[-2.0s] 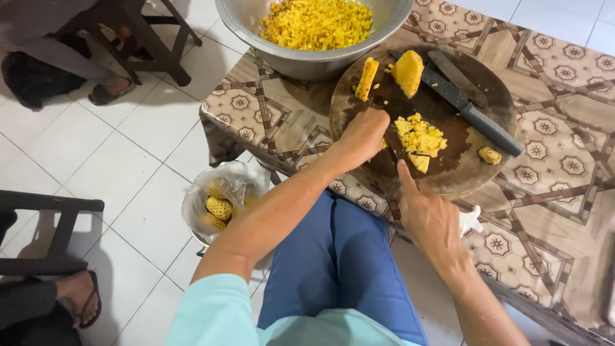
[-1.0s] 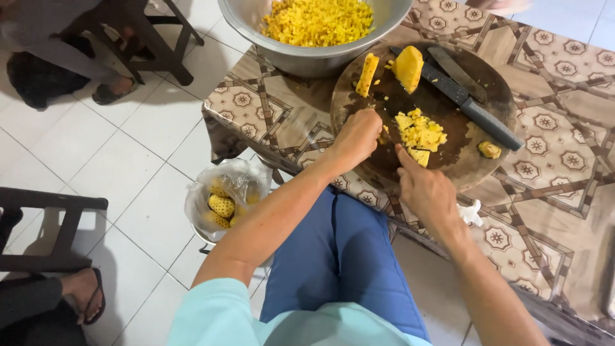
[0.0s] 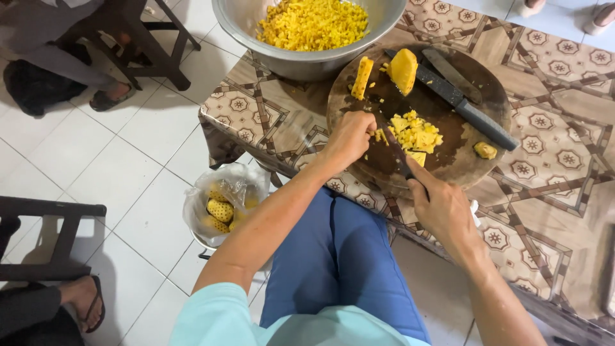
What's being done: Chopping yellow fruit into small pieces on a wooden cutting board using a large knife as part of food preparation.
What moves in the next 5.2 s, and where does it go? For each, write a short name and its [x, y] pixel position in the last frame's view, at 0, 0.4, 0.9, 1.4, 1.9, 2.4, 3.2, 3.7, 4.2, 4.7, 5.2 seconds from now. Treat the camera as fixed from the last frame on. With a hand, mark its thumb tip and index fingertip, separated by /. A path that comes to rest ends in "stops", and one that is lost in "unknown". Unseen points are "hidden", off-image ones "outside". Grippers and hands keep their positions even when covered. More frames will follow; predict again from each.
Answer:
small dark-bladed knife: [397, 151] [387, 160] [377, 149] [404, 147] [384, 159] [382, 158] [383, 159] [386, 163] [383, 164] [383, 171] [388, 158]
thin yellow pineapple slice: [399, 123] [399, 123] [386, 130] [374, 137] [372, 141] [372, 137] [369, 138] [373, 143] [377, 129] stops
left hand: [368, 136]/[369, 134] [384, 116]/[386, 116] [398, 130]/[398, 122] [374, 133]/[375, 132] [367, 140]/[369, 142] [359, 145]/[364, 142] [363, 142]/[363, 138] [369, 143]/[364, 142] [367, 147]/[368, 144] [376, 129]/[384, 126] [366, 141]/[366, 141]
right hand: [416, 185]/[408, 161] [400, 187]/[394, 162] [392, 186]/[380, 152] [415, 181]/[410, 153] [399, 195]/[393, 163] [393, 189]/[388, 161] [399, 185]/[392, 158] [403, 196]/[397, 166] [396, 198]/[390, 172] [400, 202]/[393, 180] [404, 194]/[396, 165]

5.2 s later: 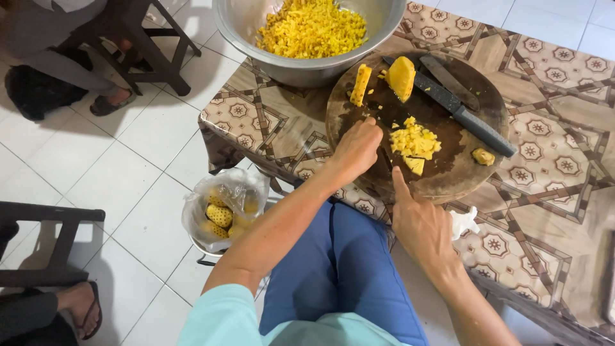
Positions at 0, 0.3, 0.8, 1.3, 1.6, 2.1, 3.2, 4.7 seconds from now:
small dark-bladed knife: [389, 163] [388, 155] [386, 157] [383, 155] [388, 152] [380, 153] [433, 140] [392, 158]
triangular pineapple slice: [415, 165] [415, 165] [415, 165] [415, 165] [415, 165] [415, 165] [418, 163] [375, 145]
left hand: [367, 146]/[367, 147] [370, 148]/[373, 140] [369, 145]/[369, 145] [367, 148]/[368, 144] [362, 155]/[366, 148] [364, 153]/[368, 145] [415, 171]/[411, 158] [371, 146]/[368, 146]
right hand: [406, 200]/[398, 170] [402, 189]/[395, 159] [396, 195]/[389, 161] [396, 189]/[387, 160] [404, 181]/[395, 158] [392, 185]/[385, 155] [453, 172]/[446, 144] [410, 186]/[400, 165]

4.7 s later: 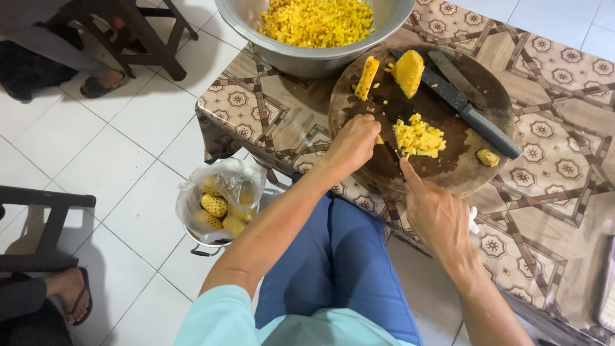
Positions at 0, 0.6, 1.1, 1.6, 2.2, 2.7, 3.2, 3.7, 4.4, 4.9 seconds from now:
small dark-bladed knife: [397, 154] [390, 147] [393, 144] [388, 147] [400, 162] [394, 163] [393, 164] [389, 165] [384, 169] [415, 165]
triangular pineapple slice: [379, 139] [376, 137] [383, 126] [380, 128] [373, 137] [378, 140] hidden hidden [395, 128] [388, 129]
left hand: [374, 141]/[371, 140] [368, 141]/[367, 138] [372, 138]/[372, 139] [371, 135]/[373, 135] [365, 138]/[365, 134] [371, 141]/[373, 137] [369, 148]/[375, 139] [367, 156]/[374, 140] [377, 132]/[393, 128] [377, 125]/[382, 123]
right hand: [415, 183]/[405, 160] [409, 178]/[401, 155] [407, 177]/[401, 152] [395, 179]/[392, 148] [417, 195]/[411, 167] [415, 201]/[402, 169] [410, 197]/[404, 169] [400, 198]/[394, 169] [399, 202]/[393, 174] [435, 202]/[428, 177]

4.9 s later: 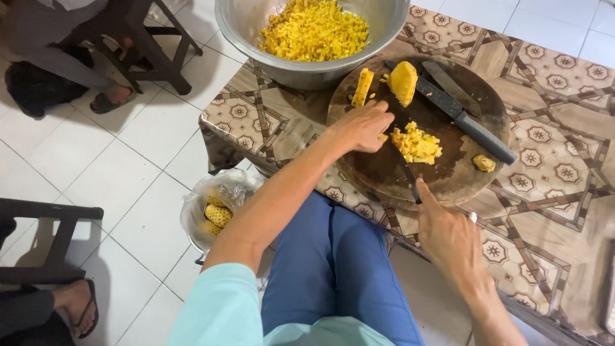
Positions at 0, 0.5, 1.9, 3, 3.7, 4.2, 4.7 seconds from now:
small dark-bladed knife: [408, 172] [392, 165] [381, 157] [394, 164] [384, 167] [400, 162] [380, 163]
left hand: [373, 134]/[377, 132] [374, 145]/[372, 144] [371, 144]/[371, 144] [386, 134]/[388, 131] [418, 134]/[429, 125] [369, 138]/[372, 134] [364, 141]/[360, 147]
right hand: [429, 208]/[422, 184] [408, 203]/[401, 173] [394, 191]/[388, 160] [405, 195]/[401, 170] [394, 199]/[389, 168] [414, 192]/[409, 162] [401, 193]/[391, 169]

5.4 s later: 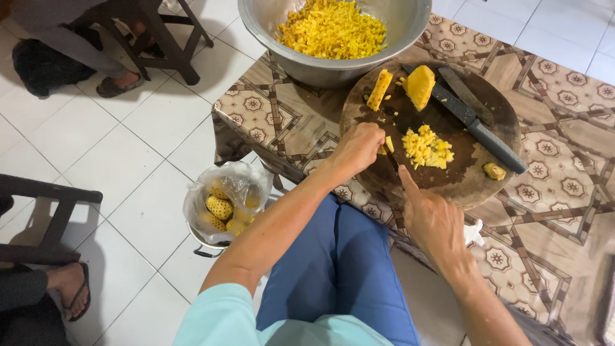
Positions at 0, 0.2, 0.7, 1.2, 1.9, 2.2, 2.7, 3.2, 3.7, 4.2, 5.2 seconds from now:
small dark-bladed knife: [395, 161] [395, 156] [394, 158] [394, 150] [411, 164] [408, 157] [401, 151] [405, 149] [412, 157] [411, 164] [411, 158]
flat yellow pineapple slice: [383, 148] [388, 143] [387, 145] [390, 141] [385, 143] [389, 144] [389, 144] [392, 145] [396, 146] [400, 148] hidden
left hand: [377, 144]/[372, 147] [379, 142]/[373, 147] [375, 145]/[372, 151] [377, 145]/[374, 151] [378, 150]/[383, 139] [384, 145]/[381, 142] [384, 140]/[382, 140] [388, 141]/[391, 139] [380, 150]/[387, 146] [387, 148]/[390, 145] [391, 150]/[397, 143]
right hand: [412, 194]/[404, 168] [405, 193]/[397, 164] [415, 192]/[402, 162] [412, 182]/[406, 155] [423, 192]/[421, 168] [421, 193]/[416, 161] [412, 186]/[408, 159] [418, 188]/[409, 155] [425, 189]/[420, 162] [427, 199]/[421, 169] [420, 192]/[415, 163]

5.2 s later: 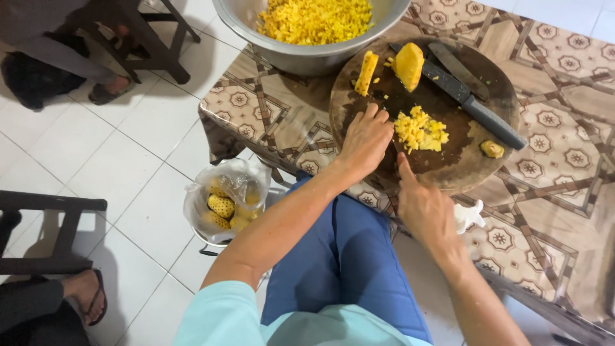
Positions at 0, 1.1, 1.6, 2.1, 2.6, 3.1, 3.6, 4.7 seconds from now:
small dark-bladed knife: [397, 150] [391, 150] [387, 141] [386, 144] [386, 139] [402, 152] [394, 154] [379, 153]
left hand: [379, 143]/[384, 135] [371, 138]/[370, 134] [373, 136]/[374, 137] [367, 141]/[371, 138] [369, 139]/[374, 135] [369, 131]/[371, 124] [367, 129]/[367, 132] [426, 137]/[442, 132]
right hand: [409, 184]/[401, 154] [411, 185]/[402, 155] [403, 179]/[392, 146] [408, 180]/[396, 152] [403, 174]/[393, 144] [427, 187]/[416, 163] [411, 184]/[405, 159] [394, 191]/[387, 159]

